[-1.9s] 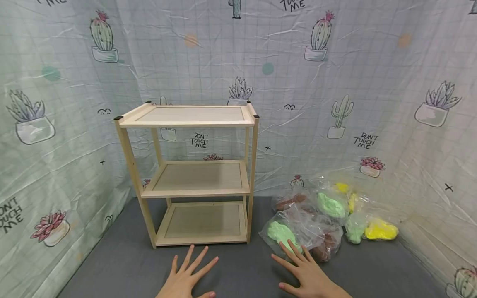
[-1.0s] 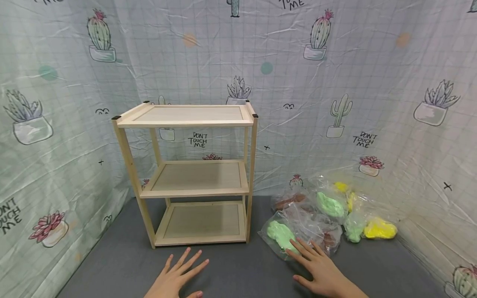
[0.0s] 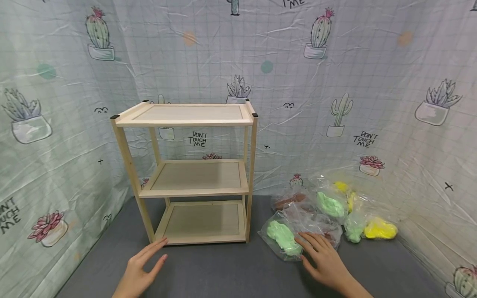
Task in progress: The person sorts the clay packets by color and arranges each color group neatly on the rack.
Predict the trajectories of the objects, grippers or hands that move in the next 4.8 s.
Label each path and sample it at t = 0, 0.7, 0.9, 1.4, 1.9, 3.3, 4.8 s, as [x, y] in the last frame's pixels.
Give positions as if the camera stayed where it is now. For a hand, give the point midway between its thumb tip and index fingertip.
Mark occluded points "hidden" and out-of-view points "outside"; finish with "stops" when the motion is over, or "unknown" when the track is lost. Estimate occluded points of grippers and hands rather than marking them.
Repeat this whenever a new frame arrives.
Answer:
green clay in clear plastic bag: [282, 237] [282, 237] [282, 237] [282, 237] [282, 237] [277, 232] [290, 206]
left hand: [165, 250] [128, 222] [129, 218] [138, 215] [143, 215] stops
right hand: [295, 248] [293, 238] [289, 240] [284, 247] [281, 248] [281, 246] [293, 218]

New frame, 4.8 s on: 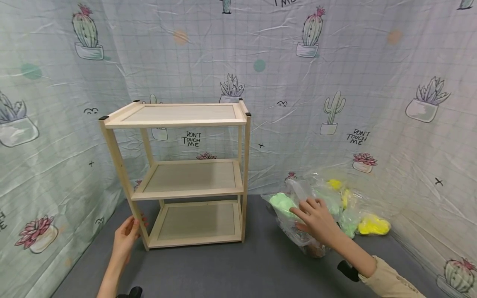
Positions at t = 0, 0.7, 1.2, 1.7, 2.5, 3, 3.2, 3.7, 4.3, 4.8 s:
green clay in clear plastic bag: [285, 205] [291, 139] [272, 102] [236, 94] [225, 106] [214, 107] [208, 107] [183, 106] [148, 105] [146, 105]
right hand: [288, 217] [298, 148] [279, 107] [241, 99] [235, 105] [233, 111] [223, 117] [191, 123] [150, 125] [154, 123]

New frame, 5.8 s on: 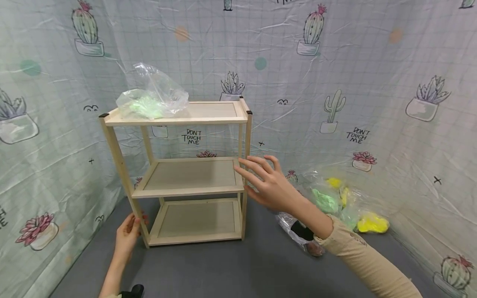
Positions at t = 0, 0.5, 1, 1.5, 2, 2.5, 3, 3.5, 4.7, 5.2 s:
green clay in clear plastic bag: [326, 200] [326, 200] [326, 200] [326, 200] [322, 199] [322, 197] [323, 197] [325, 197] [327, 191] [319, 181]
right hand: [238, 178] [288, 201] [317, 201] [324, 202] [326, 207] [322, 203] [324, 202] [325, 203] [327, 197] [317, 189]

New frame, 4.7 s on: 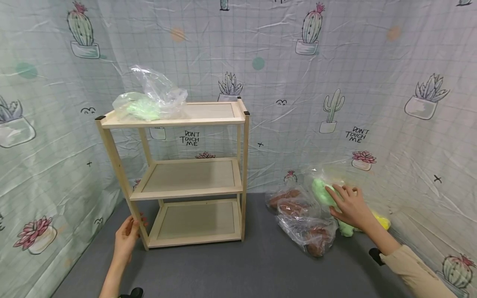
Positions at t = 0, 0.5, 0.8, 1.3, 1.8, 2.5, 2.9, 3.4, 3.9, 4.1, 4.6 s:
green clay in clear plastic bag: [324, 191] [313, 182] [307, 176] [300, 157] [288, 121] [260, 84] [229, 84] [221, 101] [214, 104] [206, 105] [195, 103]
right hand: [326, 197] [316, 189] [312, 185] [306, 166] [293, 130] [259, 87] [228, 84] [218, 104] [209, 115] [198, 117] [178, 118]

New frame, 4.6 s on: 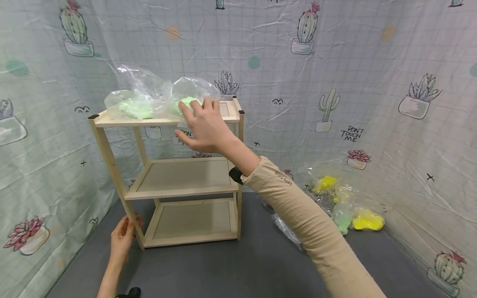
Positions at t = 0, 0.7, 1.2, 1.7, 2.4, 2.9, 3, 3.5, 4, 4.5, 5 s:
right hand: [174, 117] [181, 123] [205, 137] [262, 155] [329, 190] [346, 203] [348, 205] [341, 220] [334, 226] stops

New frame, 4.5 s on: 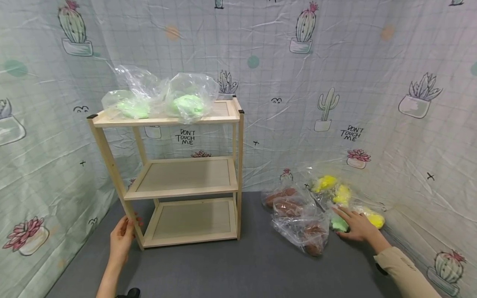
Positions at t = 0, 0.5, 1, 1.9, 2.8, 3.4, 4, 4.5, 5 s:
small green clay in clear plastic bag: [339, 223] [337, 224] [339, 228] [347, 217] [328, 187] [303, 150] [275, 112] [245, 90] [229, 86]
right hand: [334, 222] [332, 224] [334, 228] [340, 214] [321, 185] [300, 150] [275, 115] [247, 94] [234, 89]

